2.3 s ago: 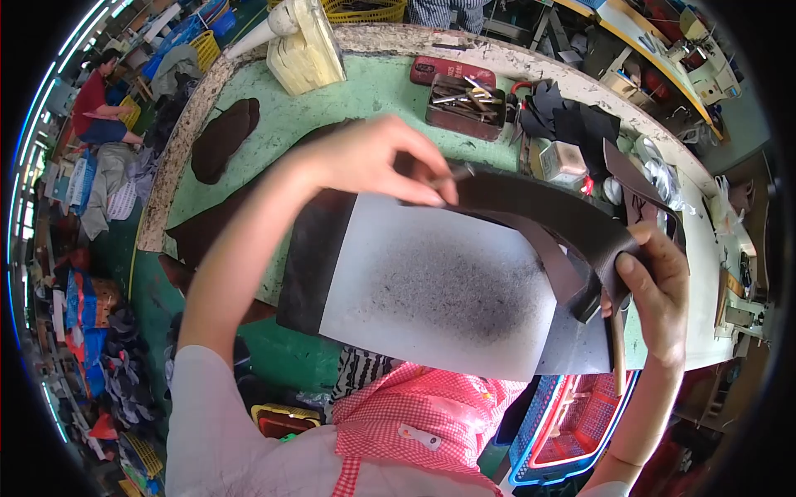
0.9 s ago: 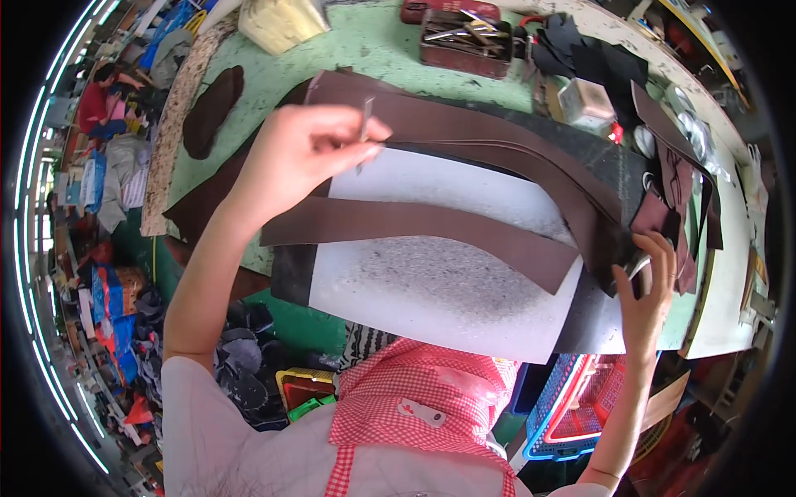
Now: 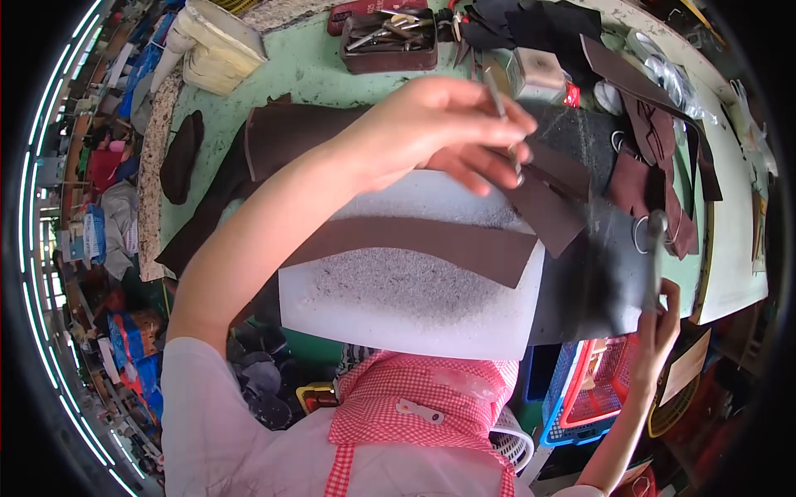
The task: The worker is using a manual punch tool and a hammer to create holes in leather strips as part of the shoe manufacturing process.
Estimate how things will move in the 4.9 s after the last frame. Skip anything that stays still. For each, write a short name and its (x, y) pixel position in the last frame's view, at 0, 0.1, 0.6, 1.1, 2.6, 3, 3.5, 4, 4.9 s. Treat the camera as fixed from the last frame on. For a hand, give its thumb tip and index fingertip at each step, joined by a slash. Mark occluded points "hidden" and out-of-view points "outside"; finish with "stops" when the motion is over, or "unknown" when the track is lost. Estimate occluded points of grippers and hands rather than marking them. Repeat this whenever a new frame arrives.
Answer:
metal hole punch: (501, 118) (491, 172) (536, 245) (538, 264) (524, 276) (521, 271) (509, 239) (500, 230) (492, 238)
hammer with wooden handle: (654, 267) (674, 303) (652, 339) (629, 324) (690, 346) (670, 342) (736, 326) (701, 308) (717, 296)
left hand: (518, 123)/(527, 122) (500, 187)/(511, 181) (529, 272)/(535, 264) (519, 284)/(525, 276) (507, 285)/(515, 265) (498, 277)/(506, 259) (495, 265)/(505, 255) (496, 259)/(501, 245) (478, 261)/(482, 251)
right hand: (649, 291)/(653, 282) (656, 334)/(631, 337) (607, 390)/(628, 343) (600, 379)/(605, 349) (618, 388)/(634, 350) (574, 380)/(589, 357) (627, 401)/(622, 394) (690, 331)/(650, 314) (583, 397)/(588, 398)

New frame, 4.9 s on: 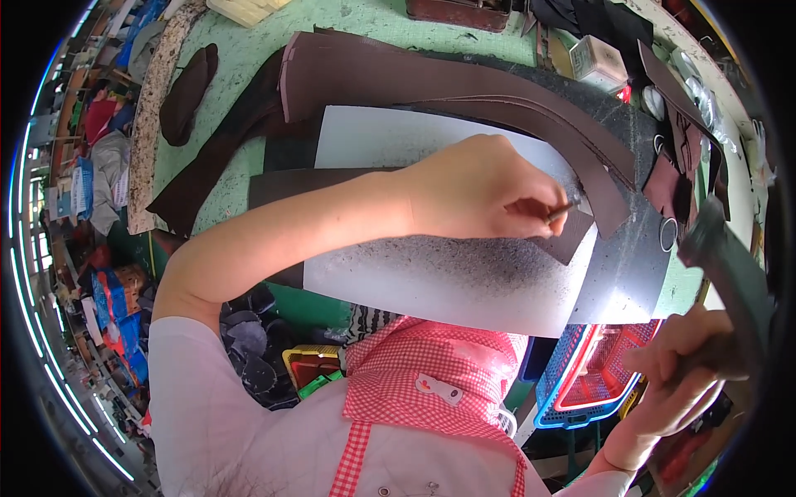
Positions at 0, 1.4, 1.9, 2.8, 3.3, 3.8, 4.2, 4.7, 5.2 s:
metal hole punch: (561, 211) (537, 184) (551, 229) (529, 180) (523, 175) (520, 188) (512, 187) (497, 202) (485, 159)
hammer with wooden handle: (739, 298) (638, 263) (714, 303) (749, 266) (745, 250) (743, 245) (739, 252) (617, 209) (706, 191)
left hand: (547, 233)/(547, 223) (524, 214)/(533, 205) (531, 230)/(537, 213) (517, 212)/(522, 205) (508, 208)/(515, 198) (498, 212)/(506, 199) (495, 214)/(498, 198) (479, 218)/(484, 195) (469, 191)/(474, 179)
right hand: (640, 373)/(639, 376) (626, 314)/(621, 312) (612, 331)/(613, 314) (691, 330)/(662, 349) (734, 290)/(687, 287) (667, 365)/(626, 334) (592, 399)/(583, 385) (604, 299)/(609, 278) (651, 295)/(629, 303)

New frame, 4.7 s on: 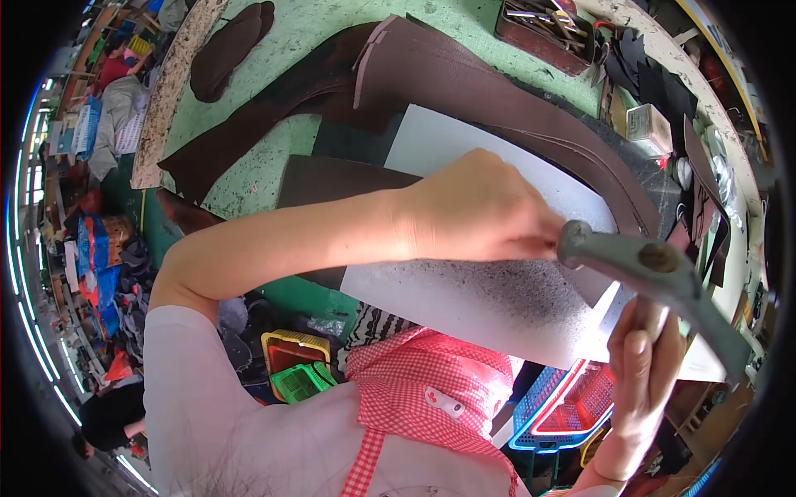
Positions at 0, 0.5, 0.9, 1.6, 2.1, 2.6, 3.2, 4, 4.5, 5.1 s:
metal hole punch: (553, 242) (554, 201) (547, 196) (534, 190) (527, 202) (515, 226) (499, 186) (474, 177) (448, 162) (552, 217)
hammer with wooden handle: (655, 273) (724, 277) (741, 270) (720, 253) (749, 280) (633, 237) (751, 268) (751, 299) (617, 200) (678, 271)
curved brown leather strip: (386, 180) (386, 180) (386, 180) (386, 180) (386, 180) (386, 180) (386, 180) (386, 180) (386, 180) (516, 246)
left hand: (535, 253)/(543, 233) (534, 227)/(538, 217) (536, 233)/(543, 220) (514, 224)/(517, 208) (502, 230)/(510, 211) (481, 220)/(481, 208) (481, 218)/(487, 203) (461, 204)/(468, 197) (450, 191)/(459, 188) (532, 244)/(539, 234)
right hand: (637, 345)/(633, 326) (675, 347)/(647, 349) (683, 353)/(650, 362) (657, 330)/(646, 354) (676, 385)/(654, 359) (637, 327)/(627, 310) (681, 393)/(652, 373) (631, 357)/(632, 385) (574, 258)/(585, 229) (658, 299)/(663, 278)

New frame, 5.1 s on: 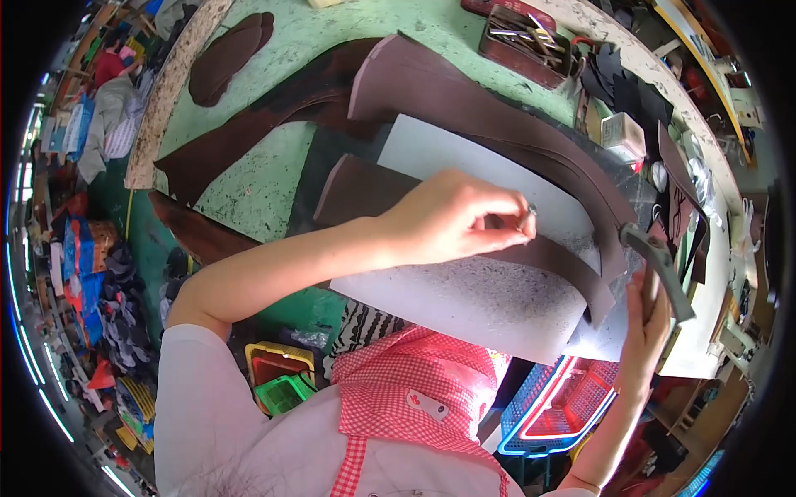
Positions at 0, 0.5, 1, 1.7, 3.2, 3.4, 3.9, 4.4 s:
metal hole punch: (530, 216) (648, 123) (508, 135) (547, 239) (528, 219) (529, 238) (523, 259) (506, 214)
hammer with wooden handle: (655, 265) (594, 293) (607, 286) (709, 292) (657, 291) (720, 312) (641, 289) (689, 272)
curved brown leather strip: (498, 248) (401, 194) stops
left hand: (512, 241)/(518, 232) (651, 135)/(643, 128) (525, 148)/(524, 151) (528, 258)/(535, 250) (511, 252)/(517, 241) (513, 259)/(520, 248) (493, 258)/(505, 247) (497, 241)/(498, 232)
right hand: (637, 292)/(641, 273) (581, 328)/(581, 320) (598, 322)/(605, 295) (646, 361)/(648, 328) (639, 332)/(628, 297) (601, 378)/(605, 375) (623, 363)/(627, 345) (669, 326)/(643, 327)

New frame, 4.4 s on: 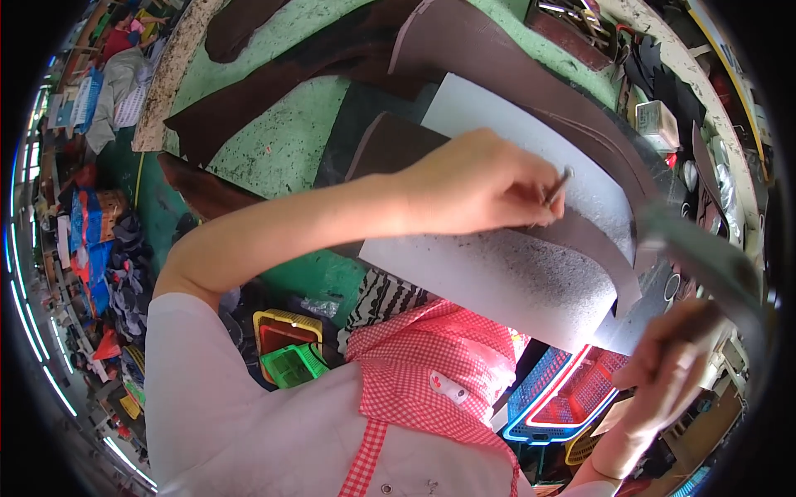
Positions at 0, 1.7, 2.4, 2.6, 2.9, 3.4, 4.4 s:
metal hole punch: (555, 191) (527, 215) (526, 198) (437, 156) (215, 81) (528, 33) (561, 56)
hammer with wooden handle: (725, 276) (704, 282) (688, 193) (668, 178) (659, 178) (661, 173) (756, 277)
curved brown leather strip: (429, 147) (429, 147) (534, 222) (492, 189) (316, 86) (313, 60) (313, 60)
curved brown leather strip: (560, 98) (560, 98) (560, 98) (560, 98) (560, 98) (560, 98) (620, 142)
left hand: (543, 219)/(544, 209) (507, 219)/(513, 206) (508, 208)/(507, 200) (434, 178)/(440, 167) (227, 91)/(227, 88) (529, 62)/(524, 58) (530, 151)/(545, 131)
right hand: (704, 327)/(676, 325) (635, 337)/(617, 331) (666, 217)/(672, 220) (661, 209)/(674, 197) (652, 207)/(666, 189) (652, 207)/(668, 186) (696, 317)/(724, 271)

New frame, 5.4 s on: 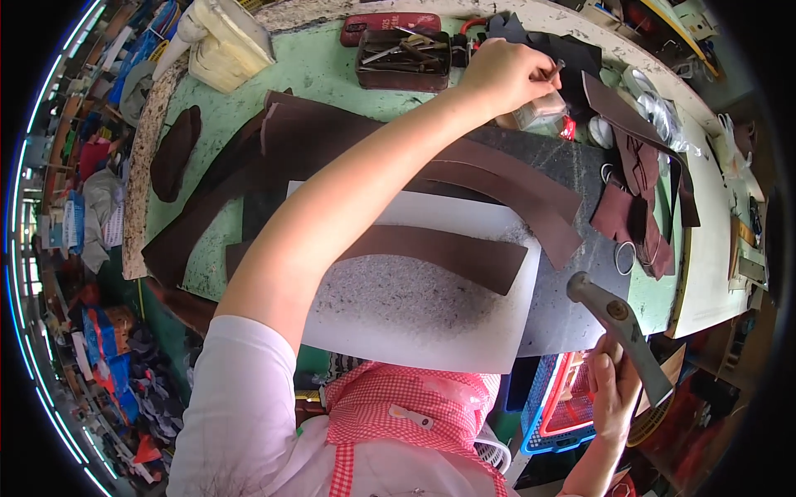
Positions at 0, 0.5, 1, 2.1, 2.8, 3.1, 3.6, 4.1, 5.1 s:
metal hole punch: (555, 72) (530, 247) (530, 258) (533, 300) (519, 290) (510, 245) (510, 275) (508, 274) (501, 246)
hammer with wooden handle: (618, 323) (618, 326) (660, 337) (639, 340) (602, 322) (692, 322) (591, 312) (600, 308) (644, 302)
left hand: (556, 87)/(555, 83) (521, 276)/(525, 269) (521, 279)/(522, 272) (512, 292)/(519, 281) (499, 288)/(507, 277) (500, 269)/(507, 263) (495, 286)/(502, 271) (488, 283)/(495, 267) (486, 270)/(487, 261)
right hand: (600, 355)/(604, 322) (602, 367)/(600, 339) (636, 383)/(637, 344) (598, 377)/(598, 363) (596, 366)/(593, 349) (648, 394)/(628, 385) (567, 356)/(572, 336) (583, 366)/(589, 355) (617, 355)/(599, 346)

